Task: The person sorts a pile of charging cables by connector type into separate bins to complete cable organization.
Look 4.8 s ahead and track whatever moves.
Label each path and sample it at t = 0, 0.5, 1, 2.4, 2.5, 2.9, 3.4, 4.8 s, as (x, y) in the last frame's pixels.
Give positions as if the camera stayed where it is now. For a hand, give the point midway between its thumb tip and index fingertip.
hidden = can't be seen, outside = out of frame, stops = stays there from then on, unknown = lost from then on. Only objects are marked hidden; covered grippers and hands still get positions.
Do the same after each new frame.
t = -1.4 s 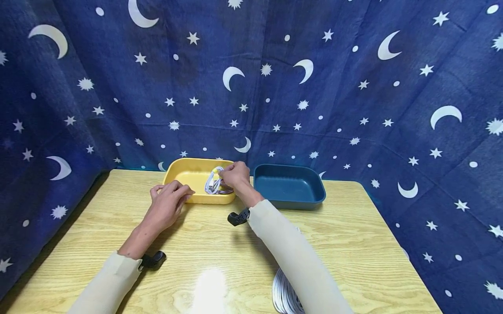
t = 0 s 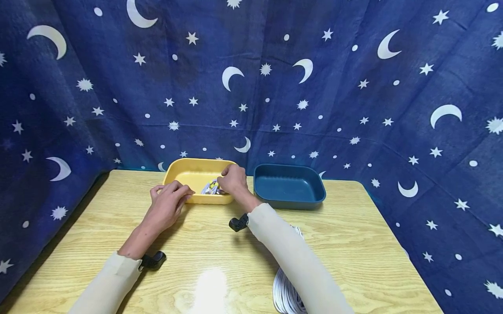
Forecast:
left hand: (191, 196) (191, 196) (191, 196) (203, 193) (206, 194) (217, 195) (229, 196) (253, 194)
right hand: (222, 178) (223, 176) (227, 184) (264, 193) (266, 193) (275, 193) (285, 199) (301, 223)

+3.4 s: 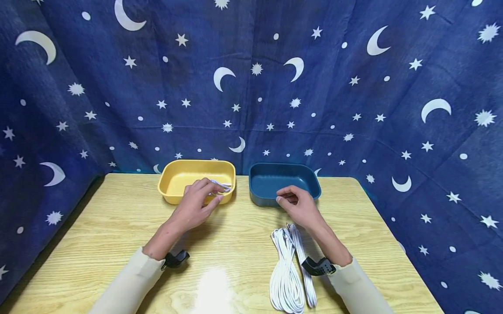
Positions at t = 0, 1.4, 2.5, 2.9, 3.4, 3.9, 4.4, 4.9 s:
slim white cable bundle: (303, 263) (303, 263) (303, 263) (303, 263) (306, 265) (305, 266) (308, 262) (309, 249)
left hand: (224, 196) (247, 193) (262, 197) stops
right hand: (279, 198) (296, 220) (301, 249) (302, 258) (304, 259) (302, 259) (305, 254) (310, 245)

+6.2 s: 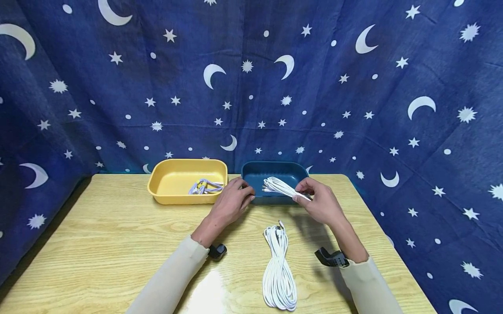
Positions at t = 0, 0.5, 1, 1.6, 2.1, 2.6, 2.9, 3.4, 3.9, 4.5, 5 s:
slim white cable bundle: (290, 192) (285, 184) (281, 182) (277, 183) (277, 190) stops
right hand: (298, 195) (292, 187) (290, 183) (285, 184) (285, 187) (283, 185) (285, 185) (288, 191) (286, 205) (287, 221) (286, 233)

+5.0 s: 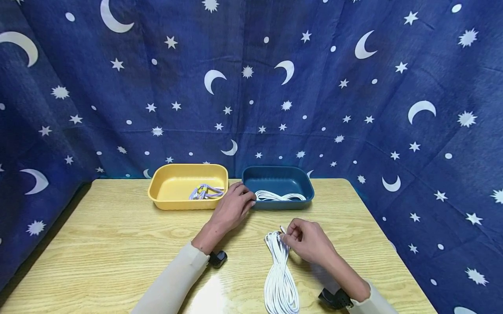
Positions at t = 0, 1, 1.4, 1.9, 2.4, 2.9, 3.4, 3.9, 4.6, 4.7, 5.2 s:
thick white cable bundle: (284, 275) (285, 272) (287, 272) (291, 268) (294, 251) (296, 235) (299, 220) (296, 207) (289, 192) (288, 190) (284, 186)
right hand: (288, 238) (282, 259) (284, 259) (285, 256) (292, 247) (297, 233) (300, 221) (297, 207) (291, 192) (290, 190) (286, 185)

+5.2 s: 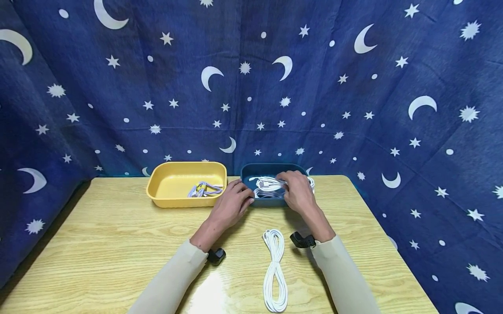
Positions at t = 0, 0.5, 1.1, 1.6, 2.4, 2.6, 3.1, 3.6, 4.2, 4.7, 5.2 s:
right hand: (285, 183) (280, 181) (279, 186) (280, 185) (276, 189) (277, 191) (276, 202) (276, 215) (279, 232) (280, 253) (275, 259)

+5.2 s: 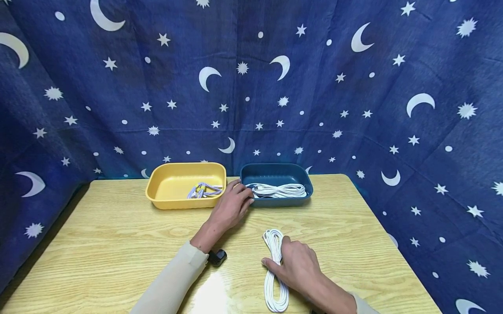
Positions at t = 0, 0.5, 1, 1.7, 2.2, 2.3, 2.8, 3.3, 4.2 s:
white figure-eight cable bundle: (275, 270) (276, 270) (278, 268) (282, 258) (290, 243) (291, 242) (294, 229) (294, 214) (288, 196)
right hand: (275, 259) (274, 257) (275, 258) (279, 250) (286, 239) (288, 237) (293, 227) (292, 214) (288, 196)

